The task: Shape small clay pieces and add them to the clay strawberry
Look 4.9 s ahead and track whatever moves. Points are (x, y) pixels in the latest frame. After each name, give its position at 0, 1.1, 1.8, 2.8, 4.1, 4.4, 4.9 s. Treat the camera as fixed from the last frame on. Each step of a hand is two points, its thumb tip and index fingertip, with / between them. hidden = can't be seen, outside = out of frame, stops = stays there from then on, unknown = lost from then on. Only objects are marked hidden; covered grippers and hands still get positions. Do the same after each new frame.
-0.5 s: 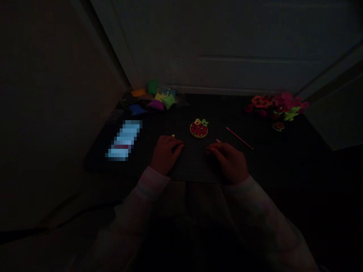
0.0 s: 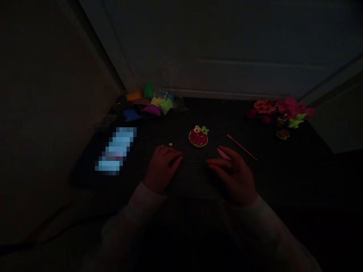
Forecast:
thin dark clay strip: (208, 163) (206, 164) (200, 166) hidden hidden hidden hidden
right hand: (211, 166)/(217, 147) (209, 167)/(210, 155) (205, 182)/(198, 167) (200, 190)/(196, 172) (202, 187)/(198, 165) stops

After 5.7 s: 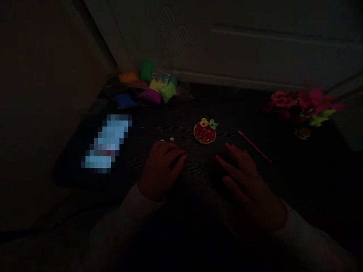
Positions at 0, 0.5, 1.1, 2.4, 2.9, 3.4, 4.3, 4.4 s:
left hand: (185, 157)/(186, 153) (185, 157)/(186, 153) (184, 157)/(186, 152) (167, 147)/(166, 144) (166, 147)/(165, 145) (168, 148)/(167, 145) (191, 166)/(194, 163) (197, 171)/(199, 168)
right hand: (223, 180)/(212, 160) (207, 186)/(201, 168) (222, 181)/(210, 166) (182, 152)/(184, 155) (182, 150)/(184, 153) (188, 140)/(196, 145) (209, 171)/(205, 170) (212, 173)/(207, 171)

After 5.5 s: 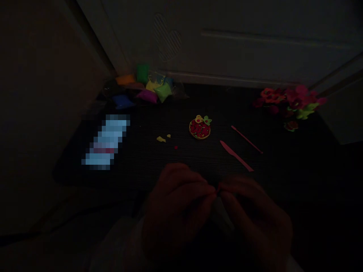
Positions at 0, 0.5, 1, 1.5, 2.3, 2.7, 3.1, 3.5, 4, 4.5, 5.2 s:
thin dark clay strip: (217, 192) (216, 196) (215, 189) (215, 199) (213, 204) (214, 202) (214, 201) (211, 200) hidden hidden (204, 187)
left hand: (209, 193)/(215, 193) (211, 199)/(216, 199) (213, 212)/(213, 187) (212, 213)/(217, 199) (212, 212)/(214, 206) (209, 209)/(213, 200) (209, 209)/(215, 203) (208, 203)/(211, 199) (109, 150)/(118, 136) (100, 134)/(97, 119) (199, 198)/(202, 186)
right hand: (222, 194)/(219, 192) (215, 196)/(216, 196) (214, 196)/(214, 199) (211, 202)/(208, 202) (212, 206)/(207, 205) (212, 203)/(208, 204) (212, 204)/(208, 205) (209, 203)/(204, 199) (208, 192)/(205, 192) (204, 185)/(203, 184) (206, 191)/(200, 191)

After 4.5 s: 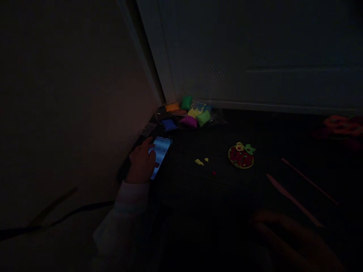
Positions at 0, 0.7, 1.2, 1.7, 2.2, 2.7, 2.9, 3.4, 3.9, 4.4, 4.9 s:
red and yellow clay strawberry: (241, 156) (241, 156) (241, 156) (241, 156) (246, 156) (247, 156) stops
thin dark clay strip: hidden (259, 232) (260, 236) (264, 225) (258, 164) (247, 169) (246, 170) hidden hidden hidden hidden
left hand: (153, 150)/(152, 138) (254, 245)/(258, 231) (254, 241)/(259, 236) (258, 228)/(259, 220) (243, 171)/(247, 161) (245, 171)/(247, 166) (245, 170)/(247, 167) (244, 165)/(246, 166) stops
right hand: (253, 227)/(250, 225) (261, 238)/(252, 235) (261, 245)/(251, 239) (267, 230)/(260, 225) (259, 165)/(258, 165) (253, 171)/(251, 172) (252, 171)/(252, 172) (252, 172)/(250, 171) stops

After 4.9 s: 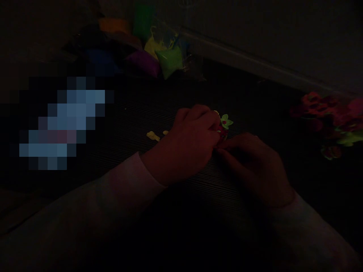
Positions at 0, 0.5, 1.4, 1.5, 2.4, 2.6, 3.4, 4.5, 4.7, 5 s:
red and yellow clay strawberry: (222, 131) (223, 131) (211, 131) (211, 131) (211, 131) (211, 131) (211, 131) (211, 131) (211, 132) (209, 137)
small red clay ball: (172, 154) (172, 154) (172, 154) (172, 154) (168, 155) (168, 158) (204, 194) hidden hidden hidden
left hand: (216, 142)/(216, 145) (215, 142)/(215, 145) (152, 138)/(152, 117) (156, 136)/(159, 118) (156, 132)/(162, 125) (156, 131)/(163, 123) (201, 202)/(208, 195) (225, 69)/(212, 87) (225, 69)/(212, 90) (212, 82)/(200, 100)
right hand: (220, 152)/(218, 150) (220, 152)/(219, 151) outside outside/(346, 248) (169, 156)/(167, 148) (170, 160)/(165, 156) (204, 201)/(207, 187) (272, 151)/(276, 145) (275, 147)/(284, 142) (280, 141)/(284, 135)

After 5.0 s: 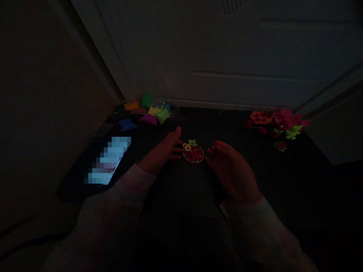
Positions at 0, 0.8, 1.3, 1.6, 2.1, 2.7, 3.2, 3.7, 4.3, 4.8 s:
small red clay ball: hidden hidden (197, 186) (184, 180) (179, 173) stops
tiny yellow clay piece: (166, 155) (166, 155) (166, 155) (166, 155) (176, 167) (194, 188) (201, 193) (205, 190) (200, 190) (196, 190)
left hand: (180, 127)/(182, 133) (179, 142)/(178, 137) (197, 188)/(200, 185) (163, 167)/(164, 159) (166, 154)/(169, 155) (192, 190)/(192, 176) (190, 190)/(194, 186) (198, 182)/(207, 184) (205, 187)/(209, 185) (200, 192)/(201, 195)
right hand: (219, 146)/(219, 143) (221, 145)/(222, 140) (197, 186)/(196, 185) (187, 182)/(185, 181) (180, 176)/(176, 174) (196, 197)/(188, 185) (201, 197)/(198, 197) (206, 193)/(203, 192) (208, 192)/(199, 177) (203, 199)/(192, 182)

